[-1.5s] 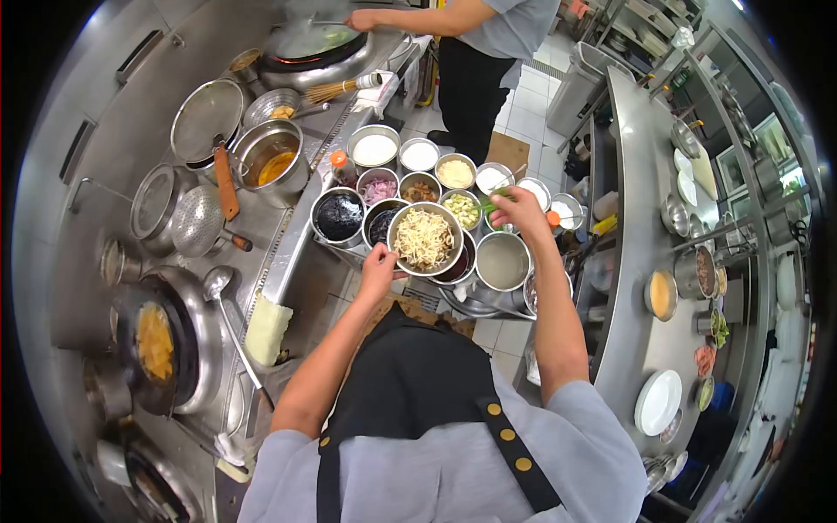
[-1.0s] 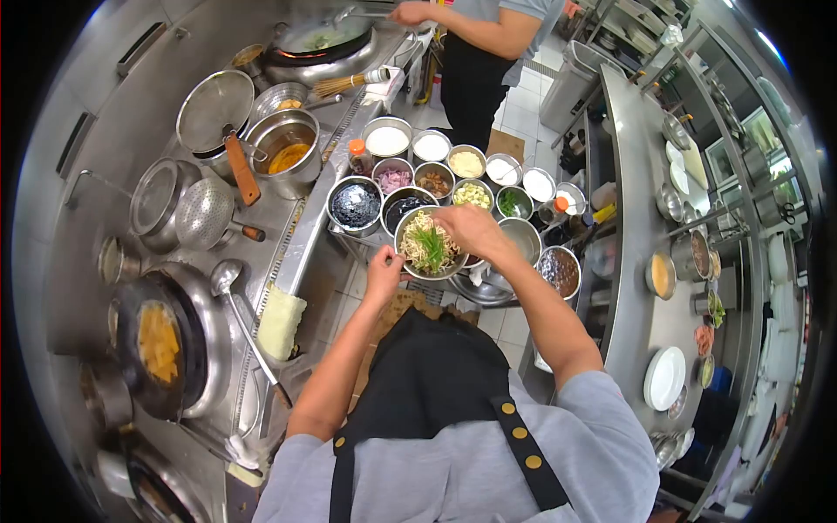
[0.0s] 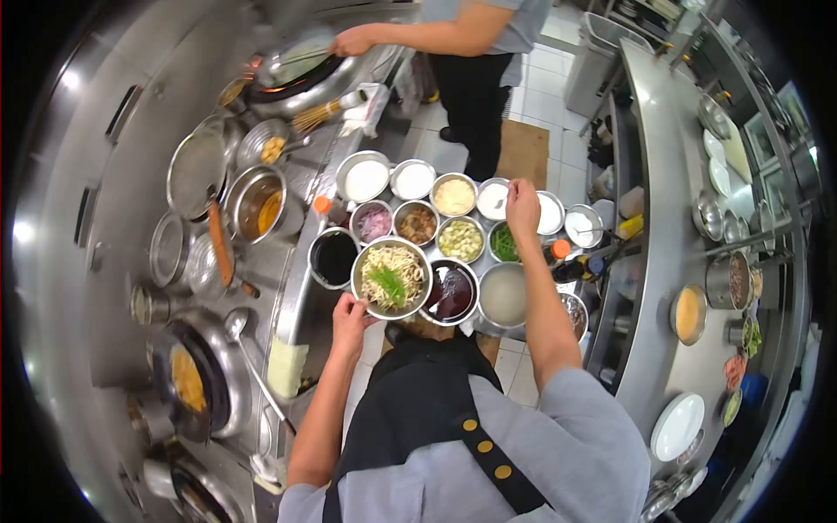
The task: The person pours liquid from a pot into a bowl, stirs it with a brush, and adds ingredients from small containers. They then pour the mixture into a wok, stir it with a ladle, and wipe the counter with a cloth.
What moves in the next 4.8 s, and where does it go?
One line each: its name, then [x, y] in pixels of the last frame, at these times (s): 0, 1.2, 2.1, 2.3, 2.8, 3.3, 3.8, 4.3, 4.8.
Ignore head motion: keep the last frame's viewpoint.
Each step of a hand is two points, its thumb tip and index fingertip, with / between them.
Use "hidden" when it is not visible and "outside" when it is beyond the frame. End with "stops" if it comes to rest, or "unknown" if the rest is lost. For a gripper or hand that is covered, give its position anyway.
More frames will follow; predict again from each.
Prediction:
steel bowl of shredded mushrooms: [391, 277] [417, 235] [405, 230] [399, 227] [402, 214] [392, 226] [383, 230] stops
bunch of green scallion pieces: [387, 282] [413, 238] [400, 234] [394, 230] [399, 217] [390, 231] [382, 237] stops
small metal seasoning spoon: [502, 201] [506, 203] [502, 205] [503, 207] [473, 185] [469, 189] [475, 188] [465, 193] [462, 193]
left hand: [365, 295]/[362, 299] [388, 244]/[383, 247] [377, 240]/[374, 244] [373, 238]/[371, 241] [380, 227]/[376, 231] [368, 239]/[364, 243] [359, 245]/[355, 250] stops
right hand: [513, 182]/[515, 183] [522, 200]/[523, 199] [529, 208]/[525, 208] [531, 210]/[528, 210] [515, 188]/[511, 186] [492, 187]/[490, 187] [481, 185]/[480, 184] [483, 184]/[484, 186] [478, 189]/[477, 188]

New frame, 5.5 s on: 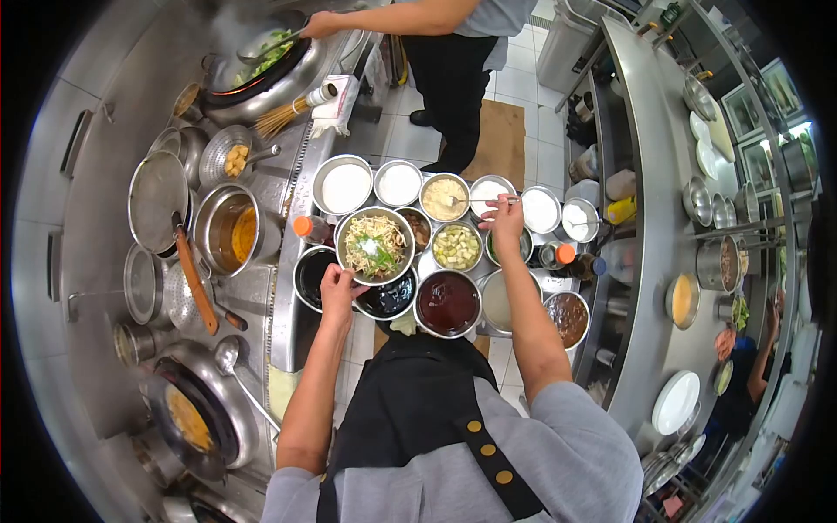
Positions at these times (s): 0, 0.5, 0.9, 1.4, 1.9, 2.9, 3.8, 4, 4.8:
steel bowl of shredded mushrooms: [375, 246] [382, 230] [366, 244] [365, 246] [362, 245] [377, 266] [502, 375] [570, 411] [622, 444]
bunch of green scallion pieces: [377, 254] [386, 241] [372, 254] [371, 256] [370, 257] [388, 280] [495, 394] [560, 426] hidden
small metal seasoning spoon: [468, 200] [438, 176] [410, 181] [411, 172] [420, 180] [507, 204] hidden hidden hidden
left hand: [351, 266]/[347, 272] [360, 250]/[356, 256] [343, 264]/[340, 271] [341, 267]/[338, 274] [340, 267]/[337, 275] [356, 291]/[354, 296] [473, 380]/[468, 383] [519, 423]/[519, 419] [386, 454]/[376, 440]
right hand: [502, 193]/[499, 193] [462, 169]/[458, 168] [431, 172]/[431, 170] [424, 161]/[425, 159] [445, 163]/[444, 164] [525, 188]/[524, 187] [535, 383]/[538, 379] [587, 432]/[588, 432] [670, 443]/[677, 438]

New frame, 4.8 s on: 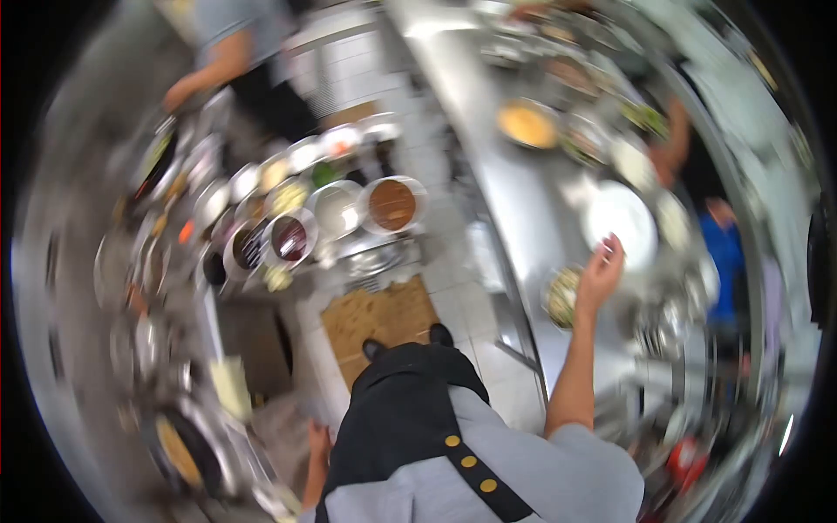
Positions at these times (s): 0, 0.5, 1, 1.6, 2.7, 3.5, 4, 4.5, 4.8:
left hand: [328, 420]/[317, 410] [362, 457]/[357, 452] [338, 476]/[335, 475] [287, 471]/[292, 467] [305, 429]/[300, 423] [364, 470]/[365, 469] [298, 472]/[300, 466] [203, 485]/[202, 473] [183, 452]/[188, 443]
right hand: [601, 245]/[609, 234] [412, 337]/[408, 334] [399, 348]/[398, 346] [296, 428]/[290, 420] [490, 324]/[495, 312] [308, 332]/[295, 329] [195, 382]/[185, 386] [124, 360]/[118, 354] [125, 349]/[119, 345]

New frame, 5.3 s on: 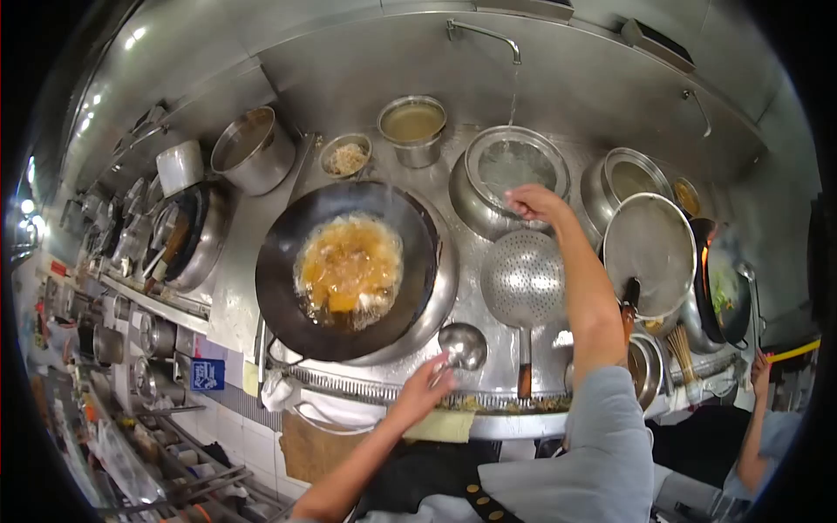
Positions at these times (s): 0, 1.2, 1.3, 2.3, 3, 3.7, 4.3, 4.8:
thin whitish wiping cloth: [314, 403] [328, 394] [328, 409] [324, 438] [325, 419] [322, 416] [314, 414] [323, 412]
left hand: [453, 377]/[446, 353] [340, 435]/[340, 433] [336, 451]/[335, 448] [332, 476]/[333, 479] [301, 449]/[320, 447] [293, 438]/[309, 434] [299, 450]/[305, 451] [307, 460]/[320, 455]
right hand: [513, 204]/[512, 206] [395, 474]/[403, 451] [380, 457]/[389, 441] [329, 459]/[324, 464] [331, 454]/[328, 454] [301, 476]/[304, 461] [305, 460]/[298, 456] [307, 466]/[310, 454]

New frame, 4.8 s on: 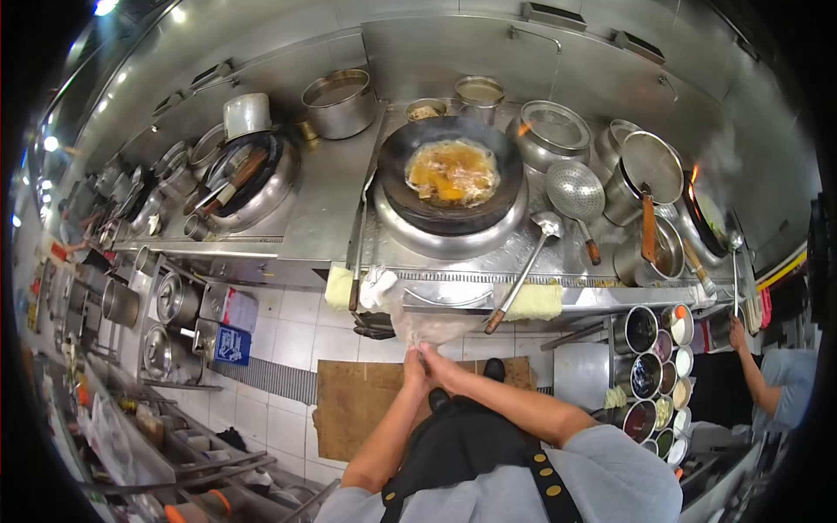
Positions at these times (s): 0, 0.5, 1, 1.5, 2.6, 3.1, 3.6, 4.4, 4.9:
long steel ladle: [523, 272] [523, 272] [523, 272] [523, 272] [580, 241] [584, 247] [542, 213] [496, 224] [500, 227]
left hand: [420, 344]/[430, 341] [419, 437]/[420, 429] [399, 414]/[399, 413] [349, 302]/[346, 301] [402, 406]/[402, 402] [409, 413]/[407, 407] [406, 405]/[403, 401] [379, 393]/[380, 393] [368, 389]/[370, 387]
right hand: [425, 346]/[421, 340] [551, 440]/[552, 433] [540, 430]/[539, 426] [513, 317]/[503, 324] [580, 284]/[582, 290] [580, 294]/[582, 291] [555, 270]/[557, 266] [526, 284]/[527, 275] [543, 269]/[546, 256]

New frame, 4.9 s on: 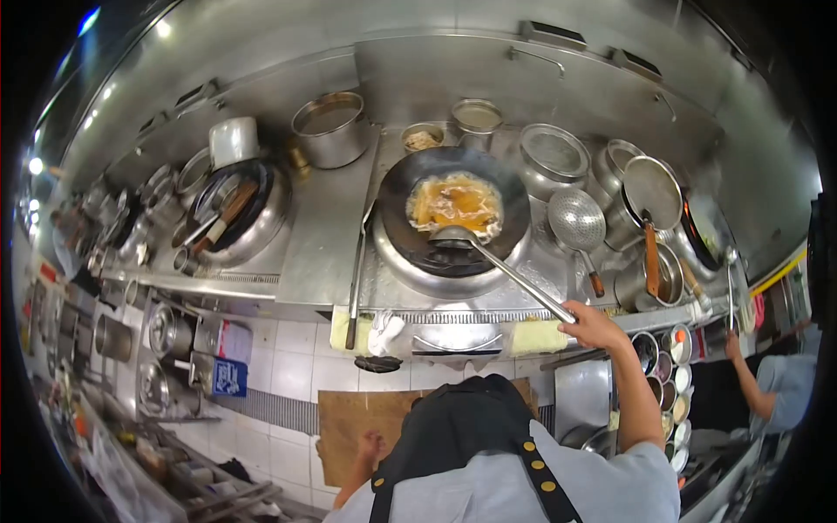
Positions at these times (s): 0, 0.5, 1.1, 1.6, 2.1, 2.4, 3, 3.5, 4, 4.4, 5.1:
long steel ladle: [510, 272] [501, 243] [579, 265] [563, 260] [581, 178] [571, 183] [576, 222] [409, 122] [178, 243] [138, 252] [153, 242]
left hand: [378, 429]/[380, 426] [389, 431]/[390, 429] [399, 433]/[399, 431] [390, 428]/[389, 424] [411, 468]/[409, 465] [426, 487]/[421, 486] [380, 458]/[376, 455] [265, 456]/[263, 452] [172, 424]/[172, 423] [109, 366]/[109, 370] [98, 350]/[100, 355]
right hand: [561, 326]/[562, 309] [540, 290]/[544, 274] [582, 313]/[596, 293] [573, 312]/[587, 293] [580, 191]/[581, 195] [587, 198]/[587, 193] [572, 261]/[580, 252] [350, 237]/[356, 205] [171, 274]/[168, 256] [135, 266]/[132, 255] [143, 250]/[137, 244]

